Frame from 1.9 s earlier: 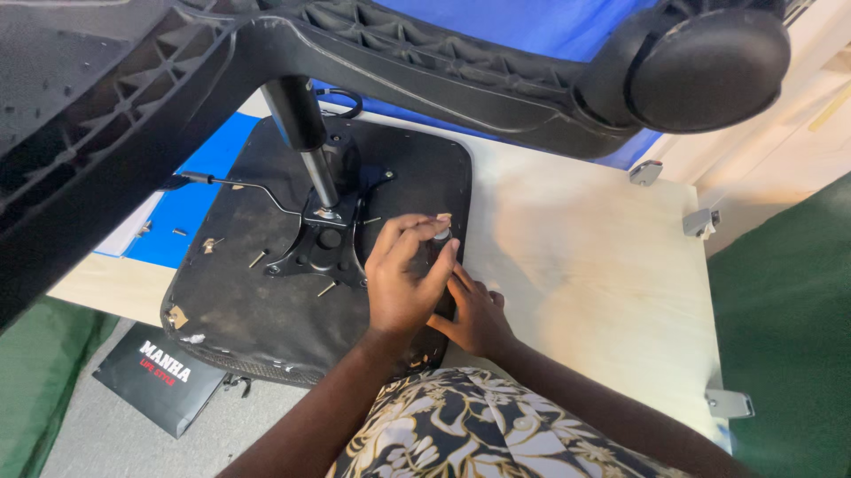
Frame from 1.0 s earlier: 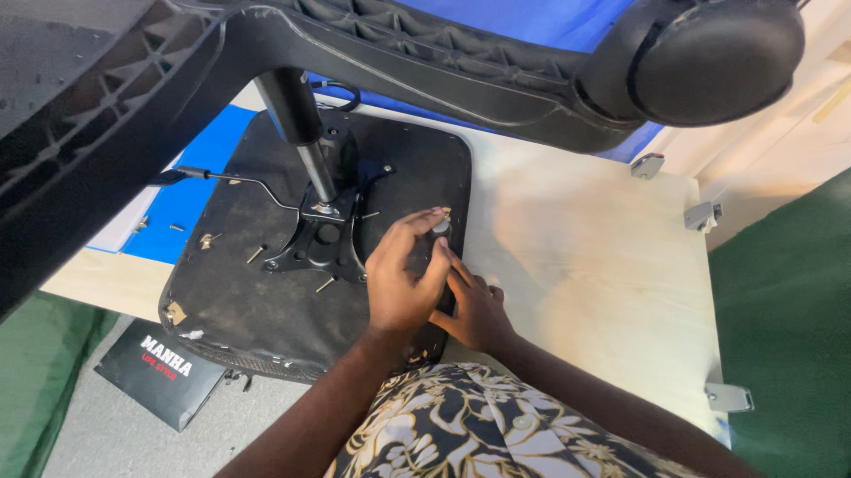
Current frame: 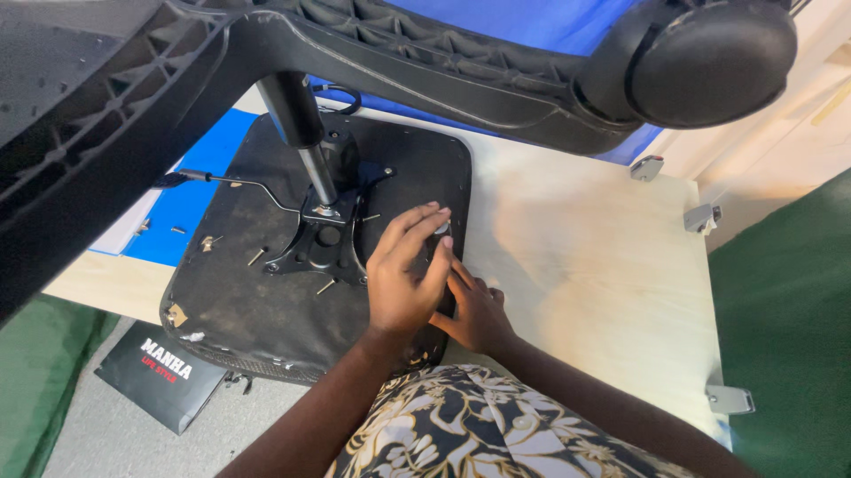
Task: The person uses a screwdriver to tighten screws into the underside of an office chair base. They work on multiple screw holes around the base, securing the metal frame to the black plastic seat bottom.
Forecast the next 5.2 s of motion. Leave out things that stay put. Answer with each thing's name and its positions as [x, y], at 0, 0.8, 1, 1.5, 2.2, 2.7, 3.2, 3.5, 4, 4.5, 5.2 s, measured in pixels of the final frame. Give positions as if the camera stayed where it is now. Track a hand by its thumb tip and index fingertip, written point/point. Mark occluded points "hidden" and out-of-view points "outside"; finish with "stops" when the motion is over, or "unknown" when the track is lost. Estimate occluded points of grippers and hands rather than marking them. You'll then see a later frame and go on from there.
left hand: [445, 241]/[443, 216] [455, 241]/[443, 219] [436, 238]/[436, 211] [447, 237]/[440, 216] [436, 239]/[433, 210] [443, 239]/[435, 223] [442, 239]/[438, 215] [430, 238]/[432, 212] [431, 236]/[429, 219] [429, 239]/[428, 225] [416, 236]/[424, 217]

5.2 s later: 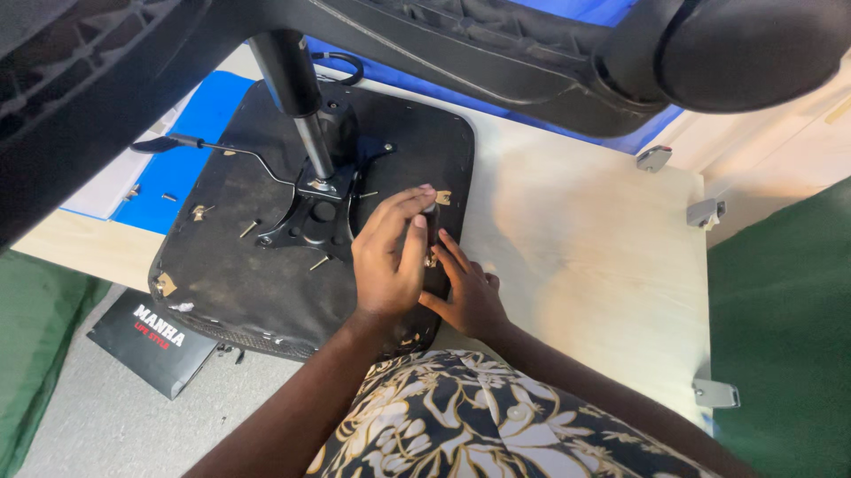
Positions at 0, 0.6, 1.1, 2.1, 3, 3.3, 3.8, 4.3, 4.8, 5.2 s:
screwdriver with red and black handle: [431, 220] [426, 218] [427, 217] [455, 216] [445, 216] [442, 215] [440, 215] [438, 216] [439, 216] [434, 221]
left hand: [420, 215]/[429, 196] [433, 218]/[425, 201] [447, 217]/[429, 204] [418, 269]/[411, 242] [425, 272]/[417, 261] stops
right hand: [422, 302]/[437, 247] [422, 300]/[435, 240] [415, 299]/[434, 243] [459, 210]/[463, 172] [447, 204]/[455, 172] [446, 203]/[444, 182] [454, 204]/[452, 174] [431, 206]/[434, 186] [429, 211]/[435, 191] [445, 208]/[434, 188]

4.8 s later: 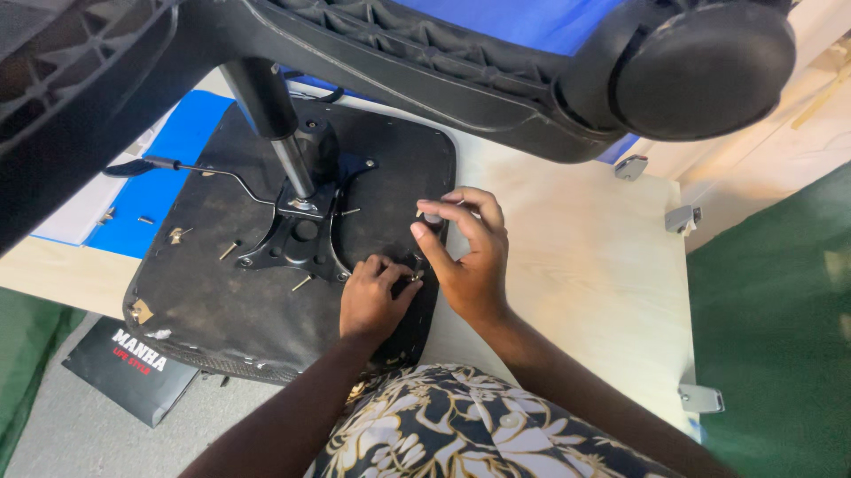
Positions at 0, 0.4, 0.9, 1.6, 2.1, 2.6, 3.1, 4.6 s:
right hand: [418, 228]/[423, 208] [434, 225]/[422, 206] [428, 221]/[432, 199] [438, 217]/[428, 197] [425, 220]/[427, 194] [419, 226]/[421, 207] [430, 220]/[426, 203] [429, 223]/[429, 198]

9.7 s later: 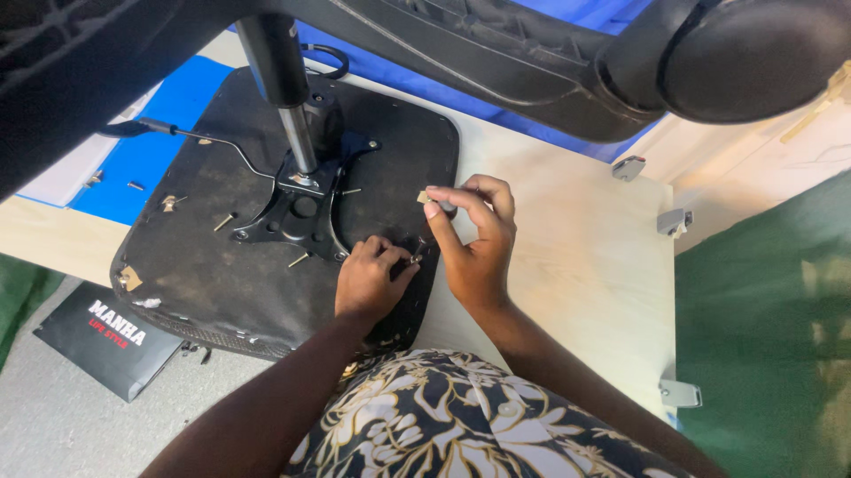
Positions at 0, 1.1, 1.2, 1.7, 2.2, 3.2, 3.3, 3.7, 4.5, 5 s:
right hand: [432, 206]/[433, 191] [435, 206]/[440, 190] [435, 207]/[440, 190] [435, 206]/[438, 189] [436, 207]/[438, 187] [435, 205]/[440, 188] [439, 207]/[444, 183] [437, 204]/[440, 187] [459, 202]/[446, 181] [463, 206]/[450, 174]

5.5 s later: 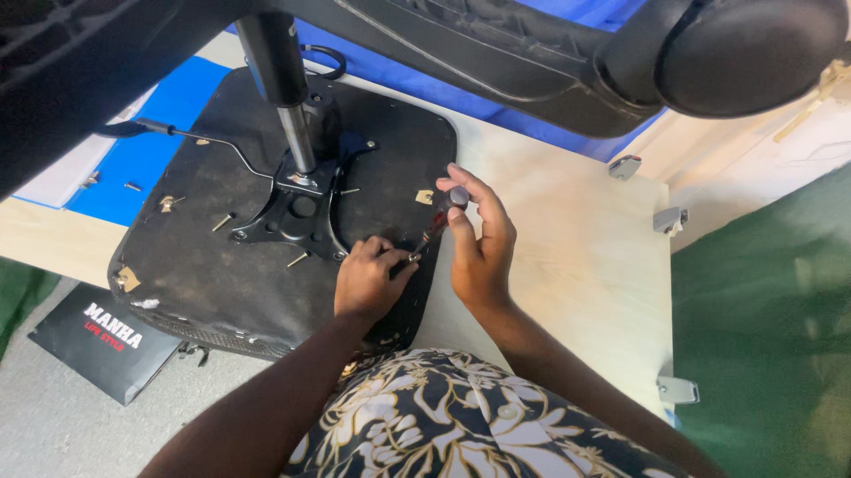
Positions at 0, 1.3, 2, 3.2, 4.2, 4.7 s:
screwdriver with red and black handle: [441, 218] [471, 166] [458, 175] [462, 174] stops
metal screw: [412, 259] [413, 259] [409, 259] hidden hidden [355, 241]
left hand: [411, 269]/[405, 257] [412, 265]/[411, 257] [416, 264]/[401, 260] [434, 126]/[407, 55] [441, 184]/[433, 117] [440, 253]/[424, 201]
right hand: [455, 208]/[453, 171] [463, 152]/[535, 98] [461, 162]/[482, 120] [455, 183]/[465, 147] [465, 175]/[478, 136] [468, 169]/[478, 130]

